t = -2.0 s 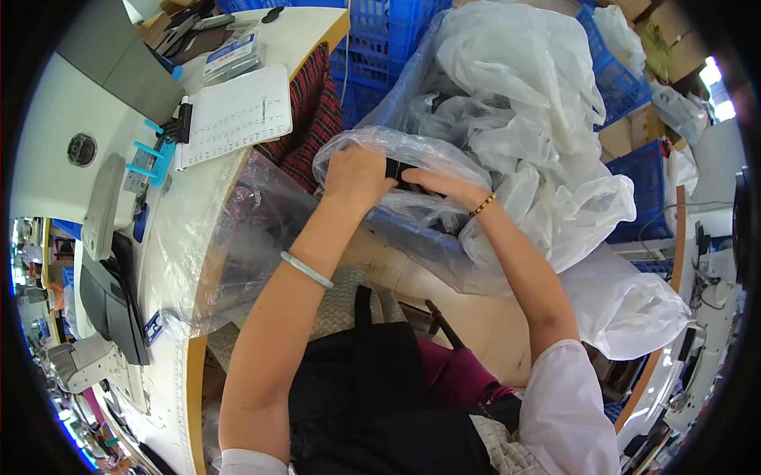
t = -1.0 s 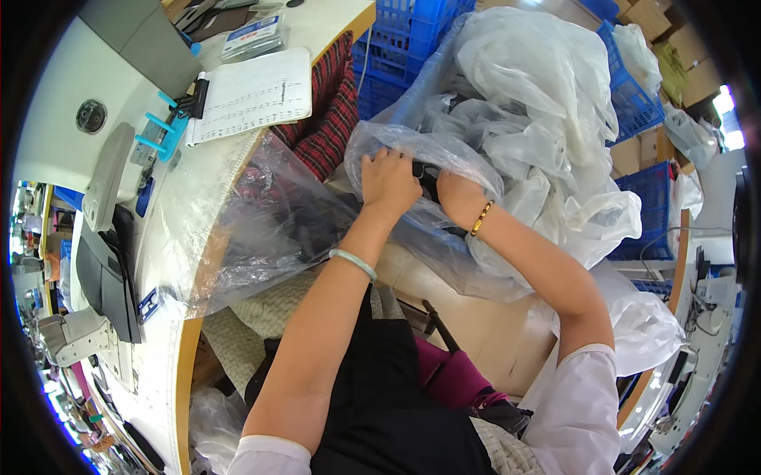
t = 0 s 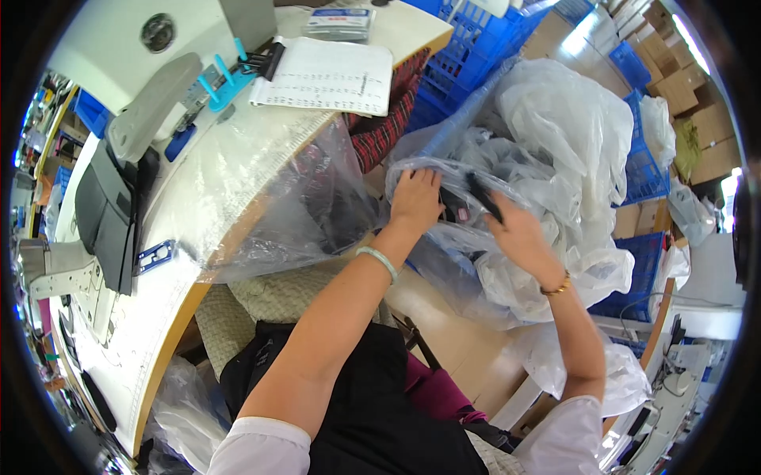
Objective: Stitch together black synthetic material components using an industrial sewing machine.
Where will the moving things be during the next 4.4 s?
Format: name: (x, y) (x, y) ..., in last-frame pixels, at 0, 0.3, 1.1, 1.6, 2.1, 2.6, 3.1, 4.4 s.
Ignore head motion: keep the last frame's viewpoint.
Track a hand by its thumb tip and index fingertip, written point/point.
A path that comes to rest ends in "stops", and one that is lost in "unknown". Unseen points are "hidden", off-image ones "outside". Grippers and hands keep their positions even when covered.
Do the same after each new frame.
clear plastic bag: (458, 196) (439, 186) hidden hidden hidden hidden hidden hidden
bundle of black curved strips: (483, 197) (508, 195) (89, 416) (91, 381) (92, 347) (73, 354) stops
blue thread snips: (155, 256) (155, 256) (155, 256) (171, 228) (182, 223) (182, 223) (182, 223) hidden
large black shoe upper panel: (105, 216) (105, 216) (105, 216) (105, 216) (105, 216) (122, 200) (84, 218) (46, 303)
black L-shaped strip: hidden hidden (63, 338) (63, 338) (63, 338) (69, 332) (76, 330) hidden
left hand: (440, 195)/(435, 175) (437, 218)/(435, 194) (105, 379)/(103, 365) (112, 350)/(111, 341) (129, 318)/(110, 325) (66, 333)/(69, 336) (59, 304)/(61, 308) (40, 286)/(48, 288)
right hand: (496, 213)/(494, 194) (492, 216)/(467, 212) (163, 391)/(171, 384) (194, 233)/(180, 221) (153, 254)/(122, 256) (120, 173)/(111, 137) (86, 111)/(95, 94) (46, 266)/(42, 254)

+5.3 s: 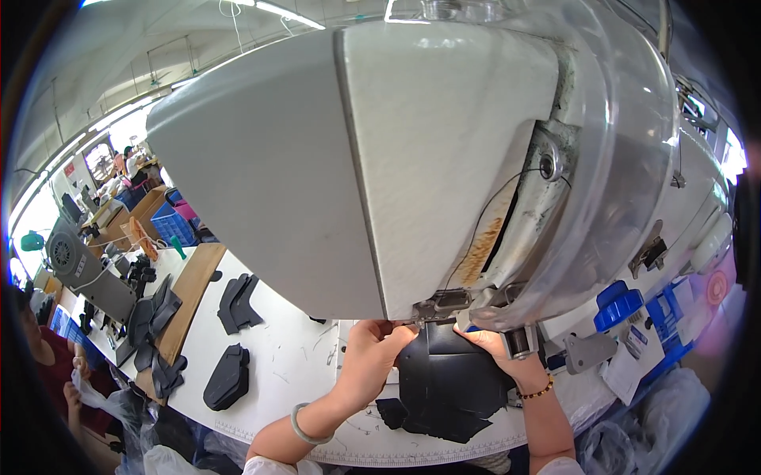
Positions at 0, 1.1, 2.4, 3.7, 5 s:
large black shoe upper panel: (454, 382) (456, 375) (463, 397) (465, 378) (468, 367)
black L-shaped strip: (411, 370) (417, 368) (416, 387) (418, 378) (427, 374)
left hand: (408, 328)/(417, 329) (404, 322)/(415, 323) (409, 359)/(420, 350) (390, 367)/(419, 345) (398, 368)/(419, 350)
right hand: (466, 332)/(462, 321) (466, 337)/(467, 319) (469, 330)/(477, 296) (481, 388)/(462, 363) (492, 380)/(465, 365)

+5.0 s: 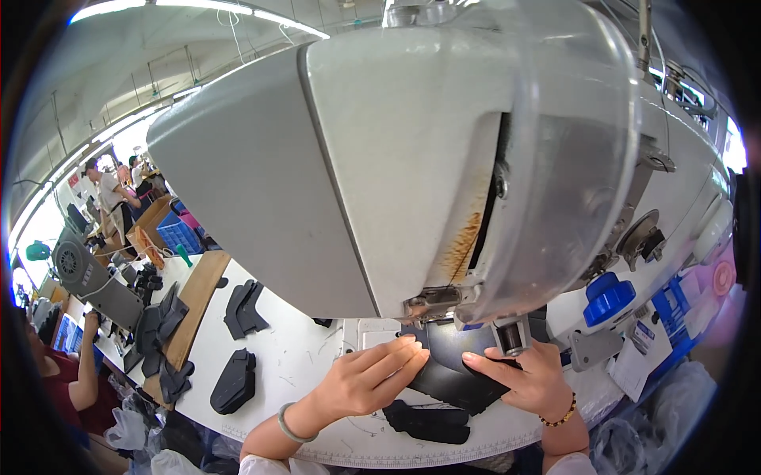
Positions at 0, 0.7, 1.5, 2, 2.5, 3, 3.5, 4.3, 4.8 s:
large black shoe upper panel: (464, 362) (471, 354) (466, 363) (461, 353) (476, 351) (492, 367) (477, 378) stops
black L-shaped strip: (426, 370) (441, 362) hidden hidden hidden hidden hidden hidden hidden
left hand: (401, 367)/(421, 348) (407, 358)/(424, 339) (406, 348)/(425, 343) (398, 352)/(418, 336) (406, 351)/(419, 333) (399, 361)/(426, 343) (396, 356)/(418, 336) (413, 360)/(423, 352) (409, 358)/(421, 355)
right hand: (496, 378)/(467, 363) (507, 357)/(469, 340) (489, 352)/(480, 344) (483, 378)/(454, 358) (465, 398)/(460, 357) (484, 335)/(485, 304) (483, 345)/(485, 317) (486, 335)/(487, 310) (484, 341)/(481, 320)

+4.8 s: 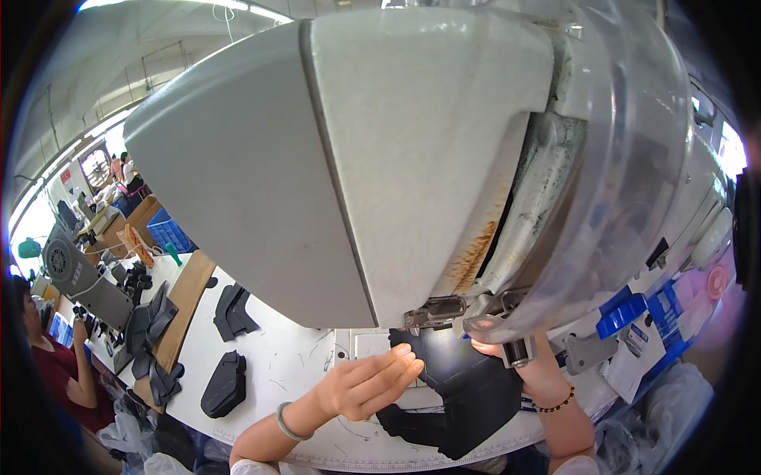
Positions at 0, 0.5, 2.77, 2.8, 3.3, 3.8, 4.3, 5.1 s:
large black shoe upper panel: (472, 386) (475, 380) (495, 357) (503, 360) (486, 374) (481, 378) (491, 376) (482, 385)
black angular side panel: (303, 318) (303, 318) (303, 318) (303, 318) (303, 318) (303, 318) (317, 299) (333, 377)
left hand: (403, 365)/(416, 363) (404, 356)/(415, 349) (353, 340)/(350, 327) (336, 341)/(334, 327) (230, 360)/(225, 356) (226, 348)/(216, 340) (340, 290)/(322, 285) (355, 347)/(365, 340)
right hand: (479, 348)/(475, 326) (480, 336)/(476, 321) (520, 306)/(513, 287) (533, 309)/(524, 294) (504, 392)/(506, 343) (502, 390)/(499, 352) (520, 392)/(509, 355) (510, 395)/(504, 365)

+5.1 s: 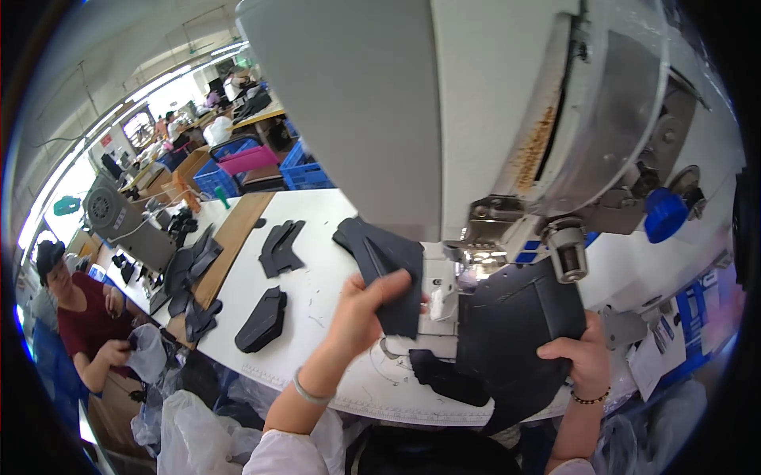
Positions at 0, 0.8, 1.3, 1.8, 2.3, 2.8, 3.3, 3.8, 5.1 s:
large black shoe upper panel: (520, 338) (518, 333) (511, 325) (505, 332) (507, 331) (506, 331) (514, 331) (517, 331) (510, 334)
black angular side panel: (390, 275) (433, 287) (440, 280) (436, 276) (441, 277) (438, 289) (438, 285) (438, 284) (438, 291)
left hand: (403, 279)/(413, 274) (449, 296)/(452, 289) (460, 277)/(461, 277) (453, 275)/(457, 282) (455, 275)/(459, 282) (453, 279)/(457, 286) (451, 280)/(455, 280) (453, 282)/(455, 283) (456, 283)/(458, 287)
right hand: (545, 353)/(544, 321) (543, 334)/(546, 304) (540, 321)/(547, 283) (535, 329)/(552, 281) (533, 327)/(555, 288) (530, 336)/(551, 284) (535, 327)/(552, 279) (539, 331)/(544, 284) (537, 334)/(549, 291)

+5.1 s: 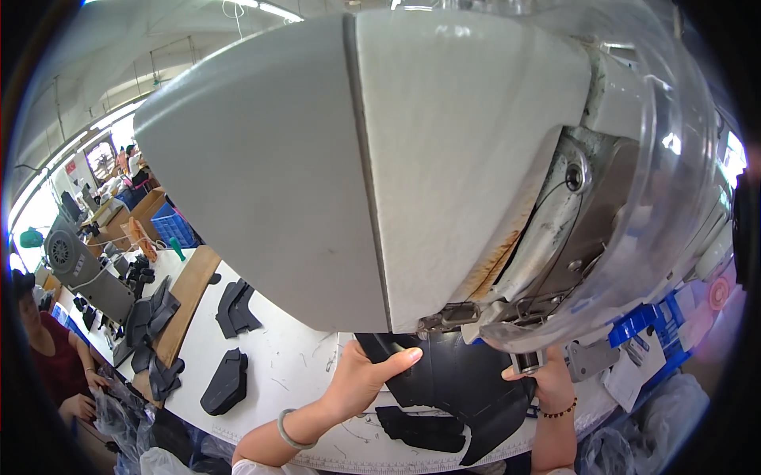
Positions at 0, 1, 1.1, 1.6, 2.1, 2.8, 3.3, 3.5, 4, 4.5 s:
large black shoe upper panel: (476, 386) (480, 380) (484, 382) (485, 384) (486, 384) (493, 378) (494, 375) (499, 372) (494, 366) (477, 372)
black angular side panel: (397, 360) (394, 354) (392, 347) (391, 345) (393, 344) hidden hidden hidden hidden hidden
left hand: (415, 347)/(418, 349) (367, 377)/(369, 373) (399, 391)/(416, 385) (410, 387)/(422, 386) (410, 381)/(420, 382) (405, 352)/(417, 347) (396, 345)/(407, 337) (397, 346)/(411, 333) (404, 345)/(412, 329) (228, 353)/(223, 350)
right hand: (503, 380)/(512, 337) (507, 368)/(506, 339) (511, 365)/(509, 340) (511, 366)/(506, 337) (508, 363)/(505, 329) (515, 323)/(507, 318) (524, 306)/(517, 296) (514, 288)/(507, 279) (499, 387)/(479, 376) (471, 362)/(445, 357)

